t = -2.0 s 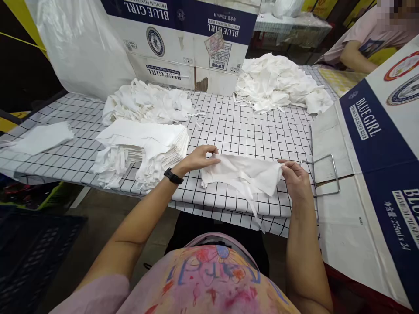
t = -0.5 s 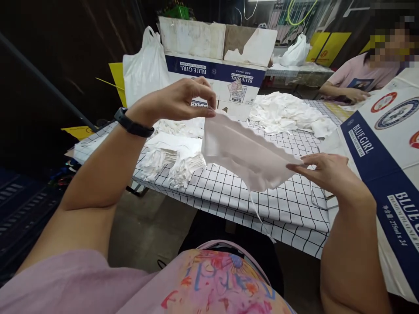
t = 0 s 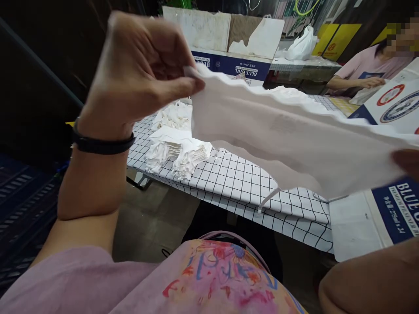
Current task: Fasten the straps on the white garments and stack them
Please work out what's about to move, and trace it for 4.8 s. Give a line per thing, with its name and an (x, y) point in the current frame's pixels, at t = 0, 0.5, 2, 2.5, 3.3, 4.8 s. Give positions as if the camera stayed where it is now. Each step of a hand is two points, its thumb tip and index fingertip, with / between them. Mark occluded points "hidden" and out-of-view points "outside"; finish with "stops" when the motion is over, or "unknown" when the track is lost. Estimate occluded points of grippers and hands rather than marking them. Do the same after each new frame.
white strapped camisole top: (295, 140) (274, 169) (247, 161) (247, 158) stops
left hand: (207, 79)/(199, 80) (229, 134)/(226, 125) (224, 178)/(223, 171) (225, 177)/(223, 171) (227, 183)/(233, 180) (231, 161)/(236, 160)

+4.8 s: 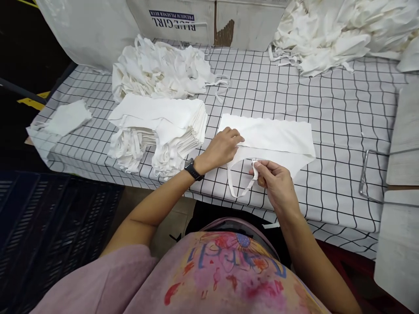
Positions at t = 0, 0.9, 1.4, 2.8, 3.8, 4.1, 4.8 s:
left hand: (236, 145)/(243, 142) (244, 141)/(242, 145) (246, 139)/(241, 146) (244, 139)/(242, 148) (249, 143)/(241, 150) (247, 142)/(242, 151) (245, 141)/(245, 146)
right hand: (253, 162)/(253, 167) (244, 141)/(245, 148) (244, 142)/(247, 149) (251, 145)/(253, 150) (251, 144)/(249, 149) (251, 144)/(249, 149) (249, 140)/(249, 144)

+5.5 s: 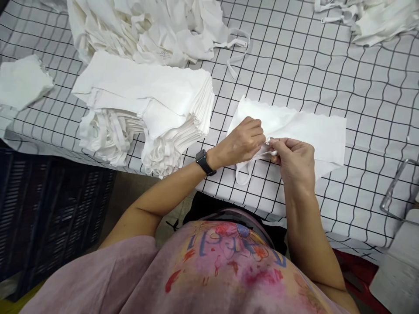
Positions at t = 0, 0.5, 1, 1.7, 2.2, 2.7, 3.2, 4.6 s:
white strapped camisole top: (288, 133) (289, 135) (288, 133) (290, 137) (288, 141) (296, 143) (293, 141) (295, 140)
left hand: (261, 138)/(257, 148) (264, 138)/(262, 142) (265, 138)/(256, 149) (263, 137)/(260, 143) (250, 134)/(260, 140) (252, 156)/(249, 158) (239, 188)/(234, 188) (240, 194)/(235, 189)
right hand: (268, 141)/(268, 146) (266, 140)/(263, 143) (266, 142)/(265, 150) (258, 150)/(260, 160) (244, 191)/(239, 184) (236, 206)/(228, 202) (310, 207)/(310, 206) (309, 205)/(308, 193)

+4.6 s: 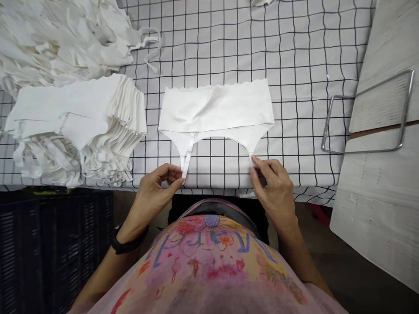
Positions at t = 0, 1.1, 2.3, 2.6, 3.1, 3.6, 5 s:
left hand: (185, 178)/(181, 175) (183, 174)/(182, 171) (179, 184)/(182, 186) (181, 181)/(181, 176) (232, 188)/(263, 181) (232, 188)/(257, 180) (234, 189)/(255, 182)
right hand: (253, 169)/(250, 158) (265, 154)/(262, 152) (275, 169)/(273, 162) (263, 193)/(263, 191) (261, 205)/(260, 205) (277, 223)/(277, 223) (256, 236)/(255, 232)

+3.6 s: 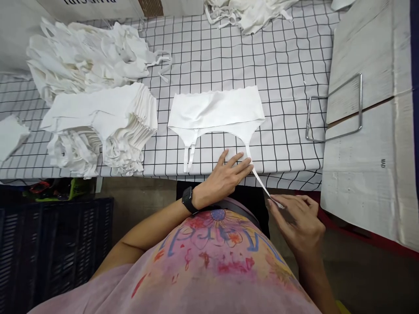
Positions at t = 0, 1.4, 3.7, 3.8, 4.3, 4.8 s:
left hand: (232, 175)/(252, 167) (233, 176)/(252, 169) (181, 108)/(180, 96) (180, 110)/(180, 100) (172, 105)/(176, 90) (176, 105)/(176, 89)
right hand: (271, 201)/(271, 200) (253, 211)/(252, 206) (254, 98)/(258, 96) (255, 99)/(256, 97) (255, 179)/(257, 187) (245, 169)/(244, 176)

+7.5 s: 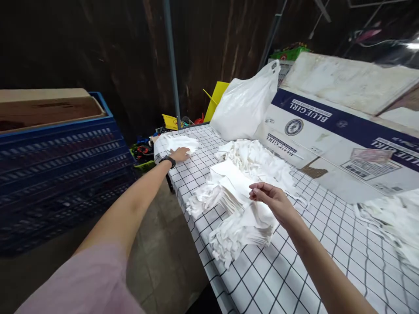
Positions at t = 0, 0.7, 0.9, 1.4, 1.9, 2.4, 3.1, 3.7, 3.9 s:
white strapped camisole top: hidden (261, 169) (265, 166) (281, 149) (385, 172) outside outside outside outside
left hand: (197, 151)/(194, 146) (257, 163)/(263, 160) (267, 155)/(263, 156) (301, 123)/(291, 125) (405, 156)/(369, 153) outside outside outside outside
right hand: (254, 188)/(250, 188) (259, 158)/(261, 157) (273, 154)/(270, 155) (287, 138)/(288, 144) outside unknown

